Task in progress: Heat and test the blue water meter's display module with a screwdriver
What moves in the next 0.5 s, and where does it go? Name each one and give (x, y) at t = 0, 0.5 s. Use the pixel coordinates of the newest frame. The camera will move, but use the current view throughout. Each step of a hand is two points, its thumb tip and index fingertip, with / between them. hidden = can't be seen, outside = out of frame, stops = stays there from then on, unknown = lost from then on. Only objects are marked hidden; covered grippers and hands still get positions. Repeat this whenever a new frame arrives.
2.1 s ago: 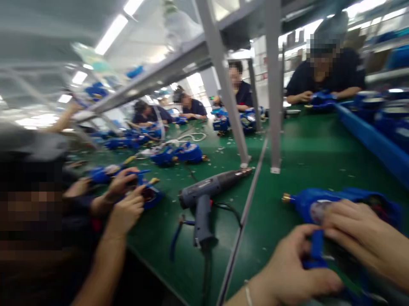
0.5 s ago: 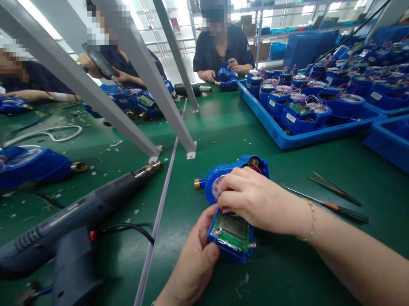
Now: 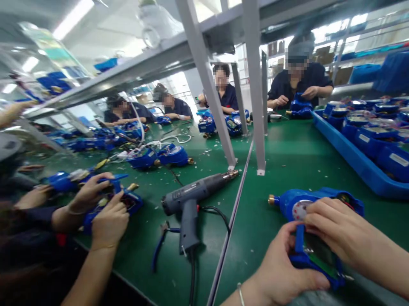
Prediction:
blue LCD display module: (318, 258) (318, 269)
left hand: (345, 303)/(315, 228) (86, 215)/(82, 203)
right hand: (314, 228)/(303, 229) outside/(183, 255)

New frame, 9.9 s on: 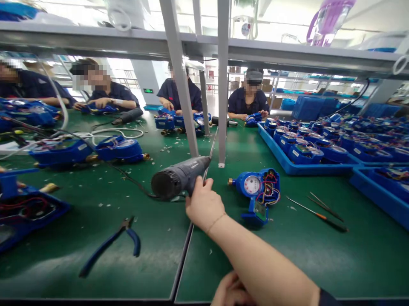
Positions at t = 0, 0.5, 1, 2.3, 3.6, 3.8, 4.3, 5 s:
dark gray heat gun: (182, 178) (166, 183) stops
right hand: (189, 199)/(197, 178) (167, 204)/(183, 183) (312, 208)/(307, 200) (251, 191)/(245, 190) (256, 184)/(256, 191) (257, 184)/(257, 191) (253, 190)/(250, 191) (254, 189)/(257, 194)

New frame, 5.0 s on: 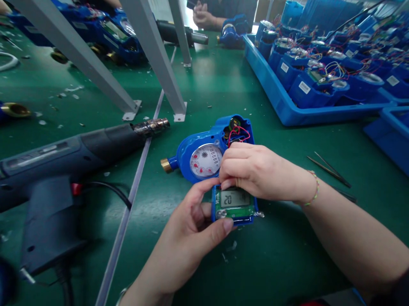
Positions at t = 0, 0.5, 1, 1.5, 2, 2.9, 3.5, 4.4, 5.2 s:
blue LCD display module: (234, 204) (235, 203) (236, 199) (229, 186) (233, 192) stops
screwdriver with orange and black handle: (339, 193) (339, 193) (339, 193) (318, 178) (296, 273) (282, 259) (278, 265) (285, 264) (282, 262)
left hand: (233, 223)/(225, 186) (233, 220)/(222, 182) (238, 218)/(220, 185) (235, 207)/(213, 166) (236, 213)/(231, 186) (238, 214)/(233, 185) (238, 214)/(233, 188) (237, 212)/(228, 187) (235, 214)/(228, 188)
right hand: (221, 180)/(228, 186) (222, 178)/(220, 184) (312, 200)/(300, 192) (320, 186)/(323, 173) (311, 301)/(288, 270) (304, 283)/(281, 250) (299, 291)/(277, 255) stops

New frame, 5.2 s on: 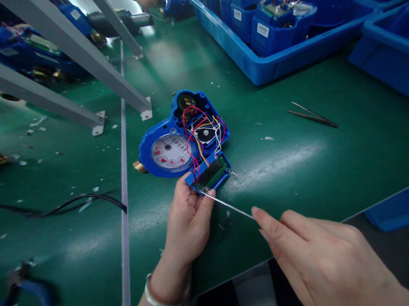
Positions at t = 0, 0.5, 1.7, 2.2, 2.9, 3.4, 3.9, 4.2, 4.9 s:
blue LCD display module: (210, 174) (210, 174) (209, 173) (210, 172) (203, 169) stops
screwdriver with orange and black handle: (256, 220) (254, 220) hidden hidden (247, 227) (250, 221) (249, 219) (245, 222) (241, 221)

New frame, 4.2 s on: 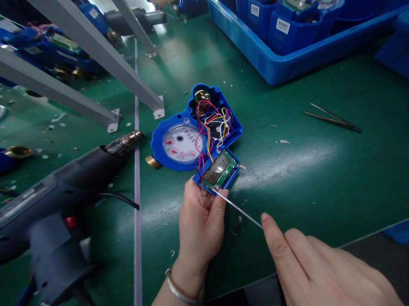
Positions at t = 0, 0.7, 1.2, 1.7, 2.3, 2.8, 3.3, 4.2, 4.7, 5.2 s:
blue LCD display module: (218, 173) (217, 173) (217, 172) (224, 175) (224, 173) (229, 170) (229, 173) (228, 170) (227, 171) (222, 171)
screwdriver with orange and black handle: (263, 229) (257, 226) (255, 224) (299, 144) (224, 98) (200, 83) (240, 118) (280, 196) (282, 200) (275, 210)
left hand: (227, 190)/(214, 175) (226, 188)/(215, 174) (227, 190)/(214, 173) (231, 195)/(220, 170) (230, 193)/(221, 166) (236, 190)/(224, 163) (213, 178)/(217, 162) (214, 182)/(218, 165) (217, 190)/(214, 167) (218, 189)/(217, 174)
right hand: (288, 248)/(267, 220) (274, 245)/(258, 217) (272, 245)/(256, 218) (286, 155)/(284, 134) (227, 112)/(223, 108) (224, 106)/(218, 108) (224, 126)/(226, 129) (284, 202)/(277, 205) (288, 209)/(281, 211) unknown

